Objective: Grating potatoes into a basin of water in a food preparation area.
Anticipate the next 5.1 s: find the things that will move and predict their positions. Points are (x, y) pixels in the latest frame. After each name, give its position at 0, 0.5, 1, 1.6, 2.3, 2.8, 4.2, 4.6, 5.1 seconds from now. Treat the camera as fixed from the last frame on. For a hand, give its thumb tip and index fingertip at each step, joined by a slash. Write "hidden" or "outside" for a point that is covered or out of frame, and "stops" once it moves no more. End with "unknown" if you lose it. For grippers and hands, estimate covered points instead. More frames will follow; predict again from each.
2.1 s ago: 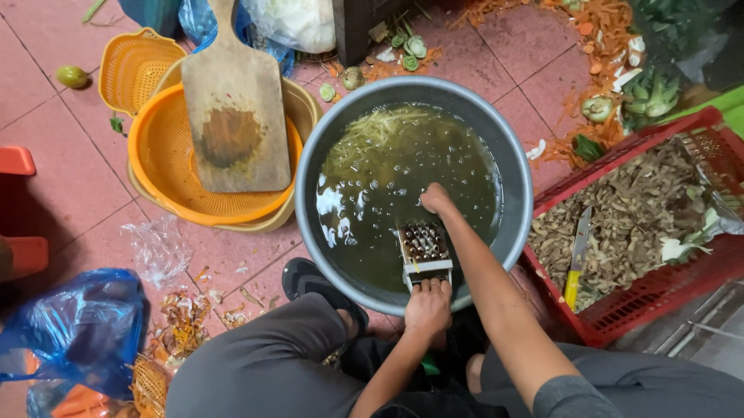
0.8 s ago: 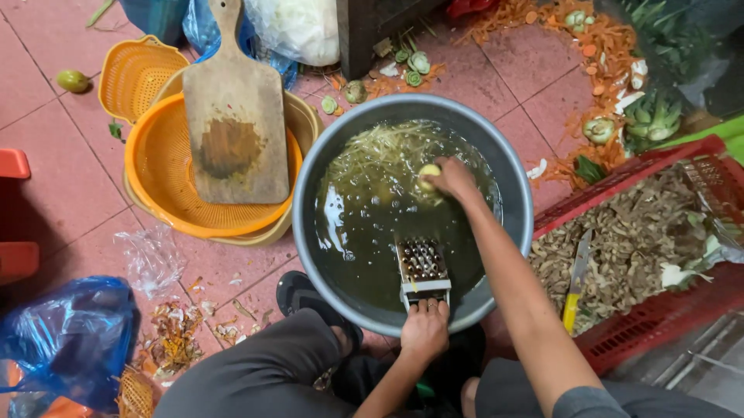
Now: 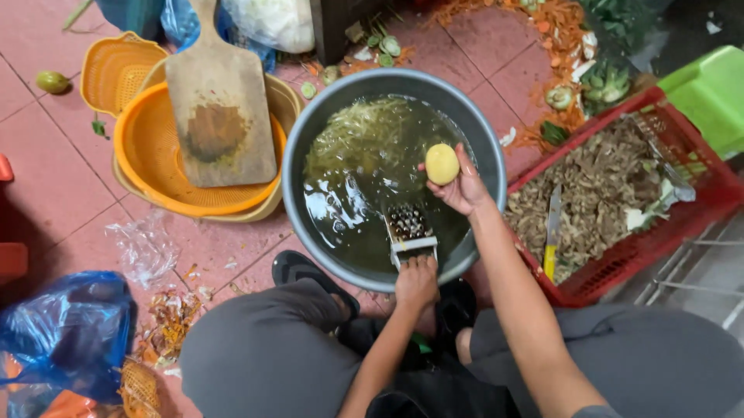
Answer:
peeled yellow potato: (442, 164) (423, 242) (403, 180) (403, 226) (415, 237) hidden hidden hidden (402, 235)
metal box grater: (410, 232) (407, 236) (408, 240) (402, 252) (403, 237) (412, 235) (399, 260) (407, 243) (394, 242)
left hand: (430, 274)/(428, 266) (436, 286)/(429, 272) (429, 284)/(426, 276) (432, 286)/(427, 276) (434, 279)/(430, 272) (431, 281)/(428, 273) stops
right hand: (462, 144)/(432, 153) (416, 245)/(431, 226) (389, 184)/(398, 168) (393, 228)/(401, 216) (406, 238)/(408, 222) (393, 166)/(401, 161) (391, 232)/(397, 223) (385, 178)/(394, 168) (393, 239)/(399, 225)

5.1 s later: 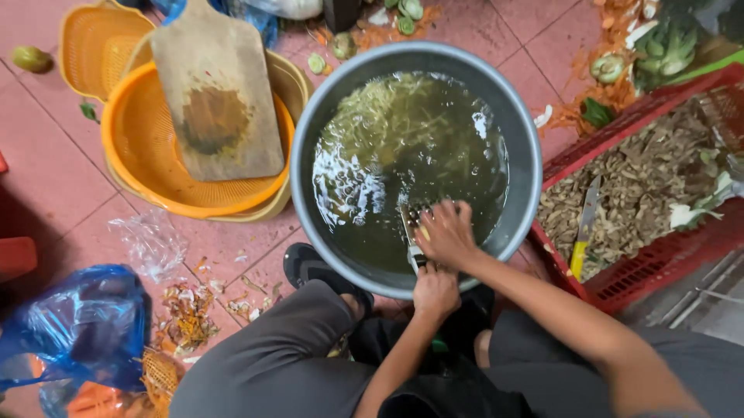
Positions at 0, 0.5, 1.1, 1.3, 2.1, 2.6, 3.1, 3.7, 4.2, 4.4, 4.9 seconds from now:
peeled yellow potato: (427, 232) (446, 215) (481, 184) (481, 189) (475, 183) (475, 183) (431, 215) hidden hidden hidden hidden
left hand: (451, 282)/(448, 273) (448, 283)/(446, 275) (443, 278)/(442, 271) (443, 278)/(441, 271) (445, 281)/(444, 273) (445, 279)/(444, 273) (450, 276)/(448, 256) (450, 278)/(448, 268) (449, 268)/(447, 263) (448, 273)/(446, 259) (442, 275)/(439, 267)
right hand: (417, 236)/(423, 221) (403, 164)/(415, 152) (485, 153)/(466, 167) (487, 154)/(469, 172) (478, 153)/(462, 167) (478, 152)/(463, 165) (420, 203)/(431, 198) (405, 168)/(414, 159) (415, 226)/(423, 215) (403, 213)/(411, 208) (404, 149)/(413, 137)

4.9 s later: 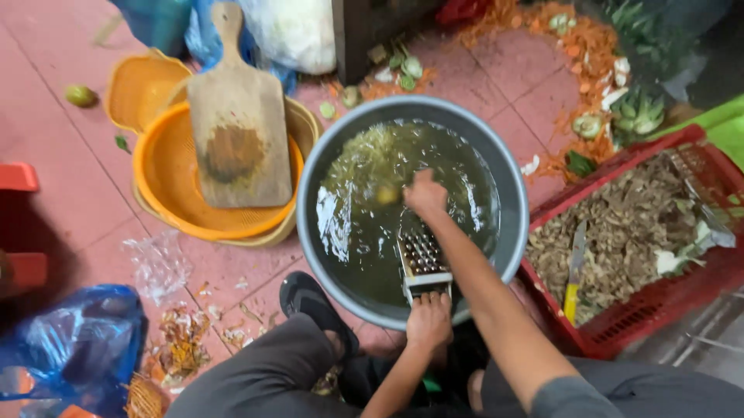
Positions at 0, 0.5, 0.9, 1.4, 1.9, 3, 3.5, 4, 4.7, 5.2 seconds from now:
peeled yellow potato: hidden (471, 172) (485, 179) (487, 199) (476, 207) (411, 231) (432, 195) (414, 261) (410, 255) hidden
metal box grater: (423, 262) (410, 226) (424, 205) (421, 267) (429, 270) (416, 273) (413, 270) (407, 272) (404, 266) (416, 269)
left hand: (443, 314)/(440, 305) (434, 228)/(419, 227) (434, 182)/(407, 174) (448, 279)/(432, 284) (472, 309)/(451, 298) (438, 319)/(435, 314) (433, 316)/(431, 310) (436, 315)/(433, 305) (440, 318)/(436, 310) (438, 316)/(435, 310)
right hand: (408, 188)/(417, 177) (490, 163)/(471, 170) (511, 175)/(483, 170) (513, 183)/(480, 190) (493, 192)/(479, 194) (399, 228)/(415, 216) (423, 173)/(433, 186) (417, 272)/(418, 241) (404, 261)/(412, 243) (399, 216)/(406, 207)

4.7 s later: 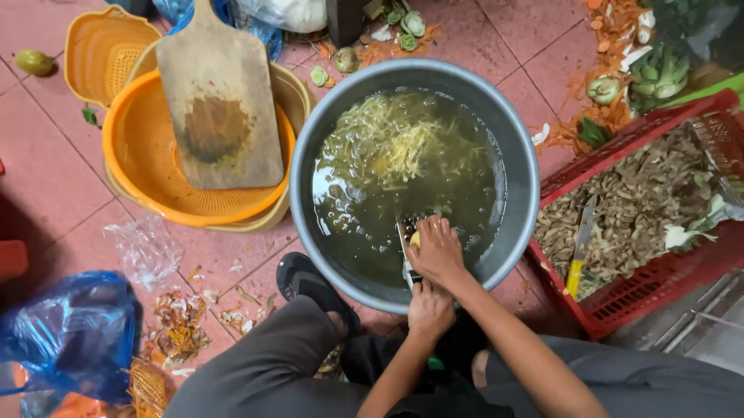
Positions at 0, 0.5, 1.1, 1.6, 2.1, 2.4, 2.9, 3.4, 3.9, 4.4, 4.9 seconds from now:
peeled yellow potato: (417, 239) hidden hidden hidden hidden hidden hidden (436, 176) (440, 237) (428, 243) (432, 246)
metal box grater: (410, 250) (423, 253) (415, 264) (423, 254) (428, 257) (427, 254) (428, 254) (424, 248) (423, 255) stops
right hand: (411, 246)/(419, 228) (406, 199)/(413, 189) (418, 253)/(423, 238) (411, 182)/(419, 172) (411, 206)/(421, 194) (424, 176)/(429, 161) (422, 218)/(427, 205) (429, 164)/(429, 174) (434, 232)/(430, 221) (434, 254)/(426, 234) (437, 256)/(434, 234)

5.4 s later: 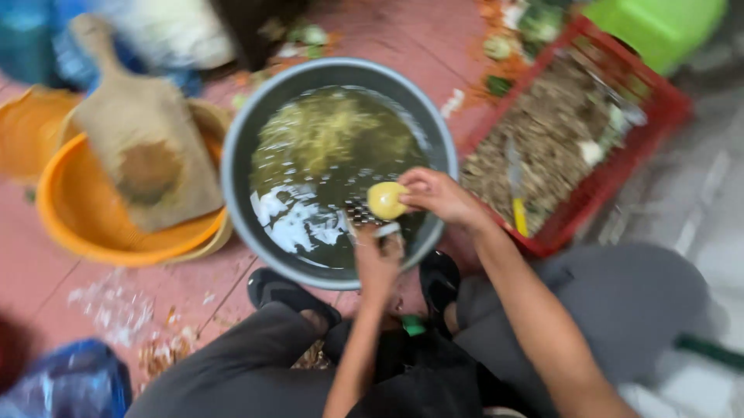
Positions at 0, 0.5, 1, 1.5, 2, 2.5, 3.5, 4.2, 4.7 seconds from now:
peeled yellow potato: (387, 200) (335, 193) (359, 204) (489, 172) (503, 166) (507, 158) (498, 162) (522, 160) (517, 162)
metal box grater: (372, 226) (382, 240) stops
yellow-handled knife: (515, 186) (515, 186) (512, 191) (533, 203) (565, 177) (559, 160) (541, 157) (552, 168) (547, 146)
left hand: (395, 238)/(382, 224) (325, 205)/(336, 187) (356, 200)/(357, 192) (481, 155)/(493, 156) (493, 142)/(509, 157) (490, 139)/(492, 157) (477, 151)/(480, 162) (515, 134)/(512, 147) (509, 148)/(502, 164)
right hand: (406, 196)/(400, 184) (330, 154)/(360, 156) (509, 211)/(512, 212) (526, 224)/(543, 223) (548, 191)/(570, 178) (537, 191)/(557, 159) (523, 188)/(532, 170) (541, 184)/(534, 177) (527, 179)/(534, 162)

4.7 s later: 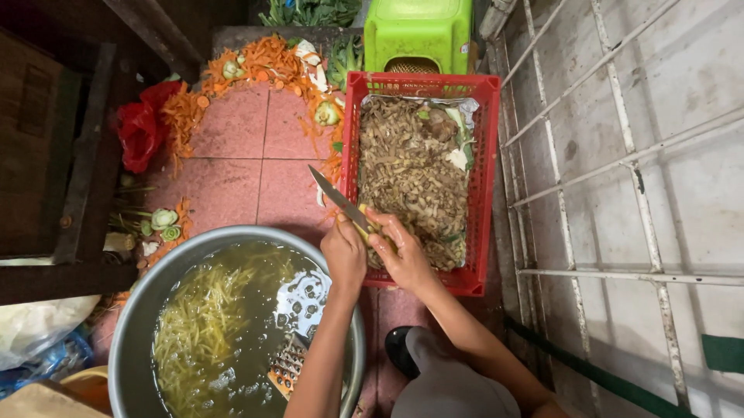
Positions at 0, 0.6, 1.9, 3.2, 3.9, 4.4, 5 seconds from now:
peeled yellow potato: (363, 221) (360, 223) (354, 233) (363, 242) (365, 219) (310, 274) (233, 368)
yellow-handled knife: (353, 214) (376, 225) (382, 231) (385, 235) (397, 188) (407, 227) (407, 227)
left hand: (345, 217)/(354, 228) (334, 210)/(347, 219) (324, 213)/(348, 222) (335, 218)/(354, 227) (342, 210)/(355, 214) (282, 279)/(311, 262) (255, 370)/(211, 382)
right hand: (371, 238)/(370, 217) (375, 239)/(368, 211) (398, 222)/(392, 267) (399, 228)/(399, 269) (414, 209)/(419, 195) (412, 214)/(416, 209) (217, 350)/(228, 333)

